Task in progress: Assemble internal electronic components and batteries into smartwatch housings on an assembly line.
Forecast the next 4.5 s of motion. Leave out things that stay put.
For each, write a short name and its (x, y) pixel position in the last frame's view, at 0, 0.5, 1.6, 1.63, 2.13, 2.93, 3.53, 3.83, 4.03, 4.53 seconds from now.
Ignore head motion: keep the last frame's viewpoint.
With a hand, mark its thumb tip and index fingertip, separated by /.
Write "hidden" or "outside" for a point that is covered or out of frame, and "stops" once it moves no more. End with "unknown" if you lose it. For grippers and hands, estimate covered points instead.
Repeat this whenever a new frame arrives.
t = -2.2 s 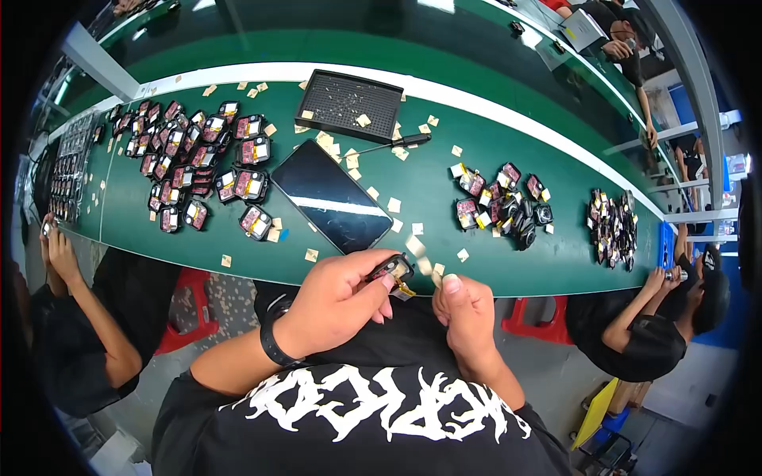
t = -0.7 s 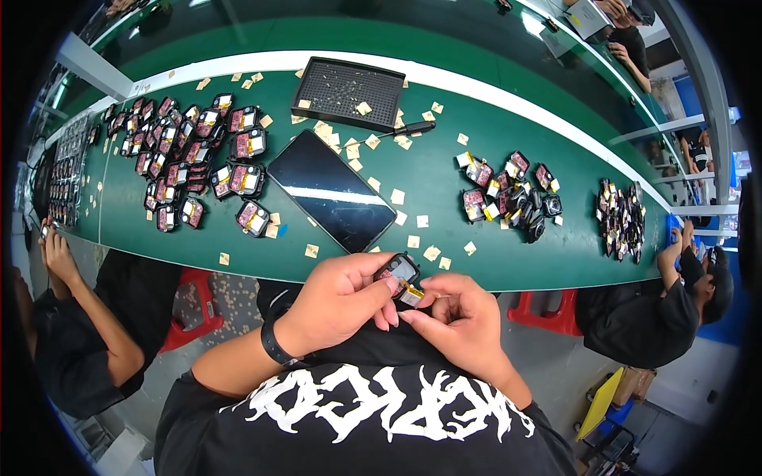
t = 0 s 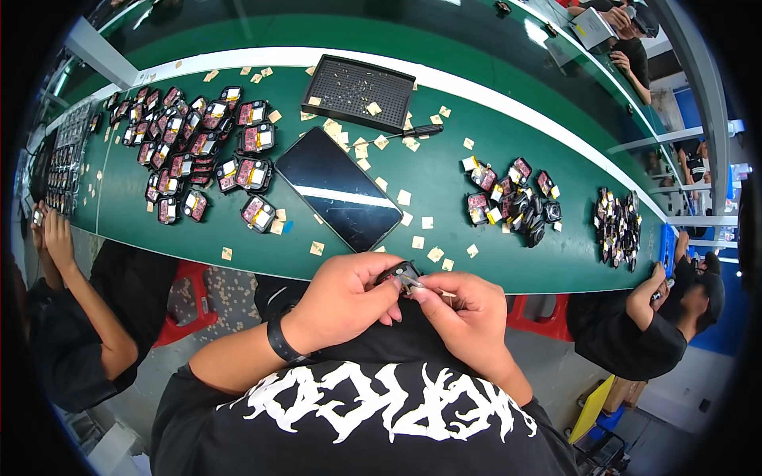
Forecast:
black smartwatch housing with red circuit board: (399, 277) (402, 283) (317, 243) (314, 244) (286, 208) (224, 127) stops
black smartwatch housing with red circuit board: hidden hidden (500, 184) (501, 182) (501, 174) (406, 210) (365, 227) (375, 237) (382, 247) (391, 253)
metal tweezers: hidden hidden hidden hidden hidden hidden (422, 265) (408, 246) (406, 250) (409, 263)
left hand: (399, 282)/(414, 277) (401, 296)/(422, 278) (308, 259)/(327, 218) (302, 262)/(324, 217) (271, 231)/(282, 191) (396, 268)/(392, 191) (367, 237)/(378, 208) (367, 254)/(377, 217) (372, 264)/(382, 225) (382, 270)/(394, 236)
right hand: (419, 291)/(420, 281) (416, 282)/(423, 270) (492, 190)/(504, 168) (492, 187)/(503, 163) (495, 189)/(505, 163) (417, 238)/(432, 193) (432, 270)/(427, 266) (419, 263)/(430, 256) (418, 264)/(428, 262) (415, 276)/(424, 271)

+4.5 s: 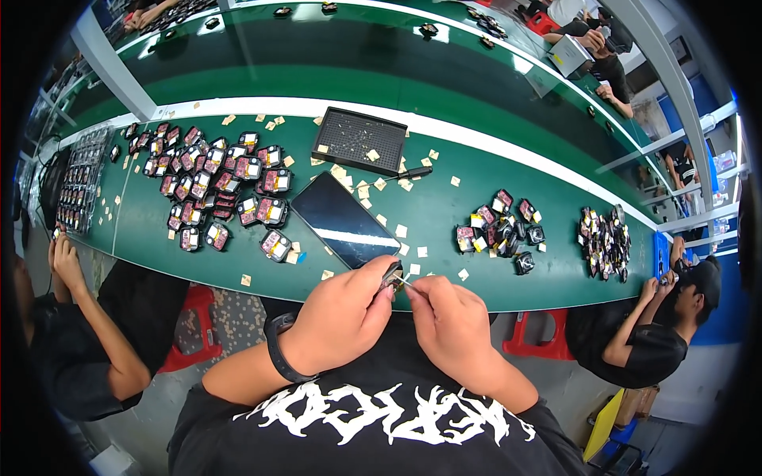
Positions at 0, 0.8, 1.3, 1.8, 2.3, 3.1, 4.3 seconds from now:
black smartwatch housing with red circuit board: (392, 276) (384, 285) (377, 280) (378, 285) (387, 286) (393, 297) (382, 292)
metal tweezers: (407, 284) (413, 299) hidden hidden hidden hidden hidden
left hand: (385, 290)/(394, 261) (386, 293)/(398, 283) (379, 286)/(391, 276) (382, 293)/(387, 285) (387, 296)/(399, 283) (394, 318)/(413, 304) (371, 310)/(400, 277)
right hand: (413, 296)/(421, 290) (420, 301)/(422, 297) (395, 319)/(405, 288) (405, 302)/(406, 287) (406, 300)/(413, 284) (401, 306)/(408, 290) (403, 321)/(396, 288)

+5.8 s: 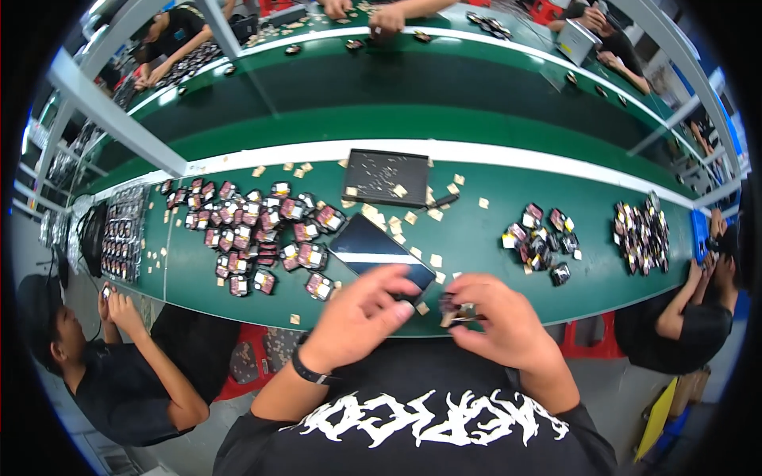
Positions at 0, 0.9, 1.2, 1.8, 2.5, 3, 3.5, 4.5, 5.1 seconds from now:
black smartwatch housing with red circuit board: (458, 311) (413, 284) (407, 282) (414, 295) (411, 294) (416, 302) (421, 309) (429, 317) (423, 318)
metal tweezers: hidden (439, 315) (432, 309) (434, 311) (438, 308) (439, 312) (467, 301) hidden hidden
left hand: (395, 299)/(396, 268) (397, 281)/(404, 273) (404, 289)/(402, 272) (408, 305)/(409, 285) (405, 304)/(403, 290) (406, 311)/(408, 299) (417, 314)/(416, 307) (424, 327)/(428, 313) (422, 330)/(429, 313)
right hand: (458, 327)/(459, 293) (442, 331)/(447, 323) (432, 320)/(443, 315) (435, 318)/(447, 316) (444, 321)/(452, 312) (439, 326)/(449, 318) (447, 319)/(452, 286) (441, 320)/(442, 314) (436, 319)/(435, 316)

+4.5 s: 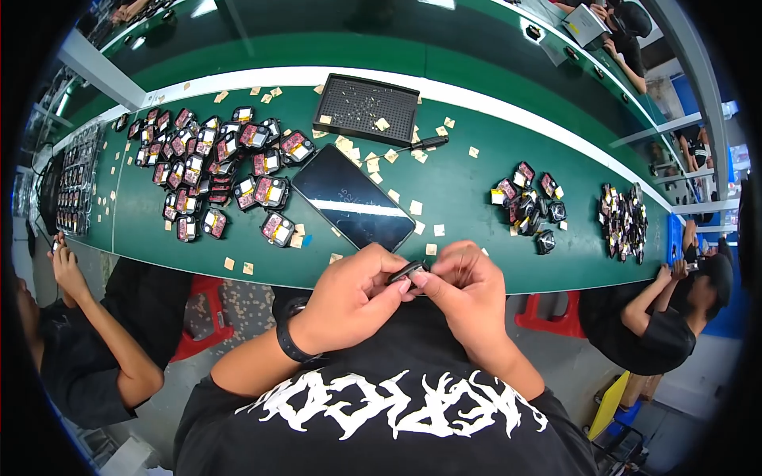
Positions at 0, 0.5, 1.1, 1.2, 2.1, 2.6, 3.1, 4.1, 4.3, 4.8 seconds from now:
black smartwatch housing with red circuit board: (406, 273) (398, 273) (376, 266) (377, 270) (379, 277) (386, 289) (382, 286) (378, 280) (376, 281) (379, 291)
metal tweezers: hidden hidden (505, 235) (488, 243) (436, 311) (407, 308) (407, 302) (405, 298) (402, 299) (407, 311)
left hand: (400, 285)/(405, 268) (398, 288)/(406, 268) (363, 278)/(382, 242) (361, 285)/(385, 245) (358, 293)/(386, 249) (357, 304)/(389, 262) (358, 309)/(392, 259) (365, 302)/(389, 258) (366, 303)/(389, 257) (363, 312)/(392, 263)
right hand: (419, 278)/(421, 270) (415, 276)/(413, 273) (499, 234)/(503, 227) (486, 241)/(490, 238) (441, 311)/(446, 293) (433, 308)/(428, 291) (420, 308)/(421, 291) (410, 307)/(419, 291) (408, 308)/(416, 292) (436, 319)/(428, 295)

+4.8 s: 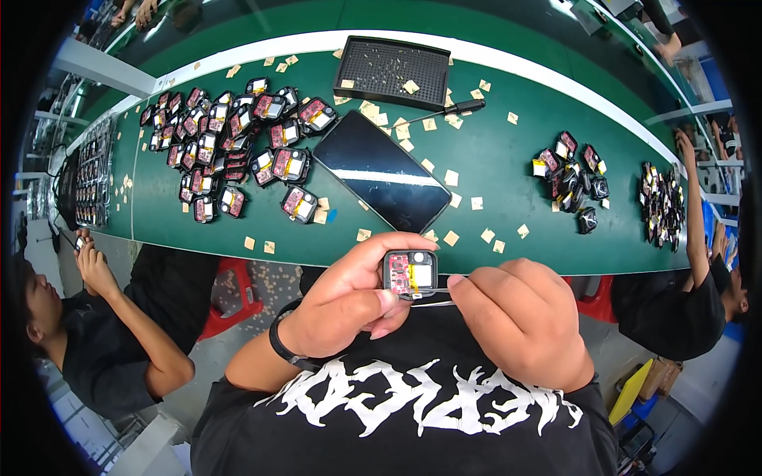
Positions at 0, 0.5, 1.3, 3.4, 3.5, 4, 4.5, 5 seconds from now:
right hand: (472, 305)/(464, 280) (485, 309)/(477, 283) (471, 304)/(463, 284) (463, 307)/(461, 296) (462, 308)/(460, 298) (462, 305)/(464, 299) (464, 306)/(463, 302) (468, 320)/(456, 304)

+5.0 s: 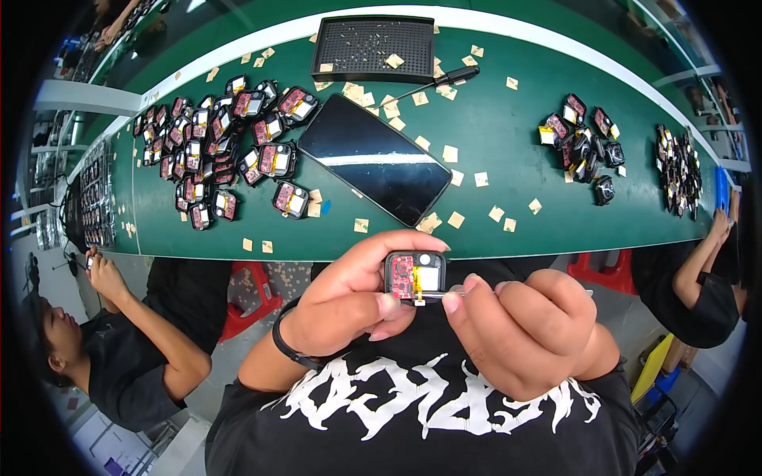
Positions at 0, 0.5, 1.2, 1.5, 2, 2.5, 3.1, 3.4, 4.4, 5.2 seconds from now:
right hand: (476, 312)/(460, 297) (472, 317)/(459, 301) (467, 310)/(471, 304) (464, 307)/(473, 303) (471, 319)/(466, 306) (471, 311)/(478, 304) (466, 311)/(472, 301) (464, 307)/(472, 303) (465, 316)/(468, 300) (466, 326)/(459, 306)

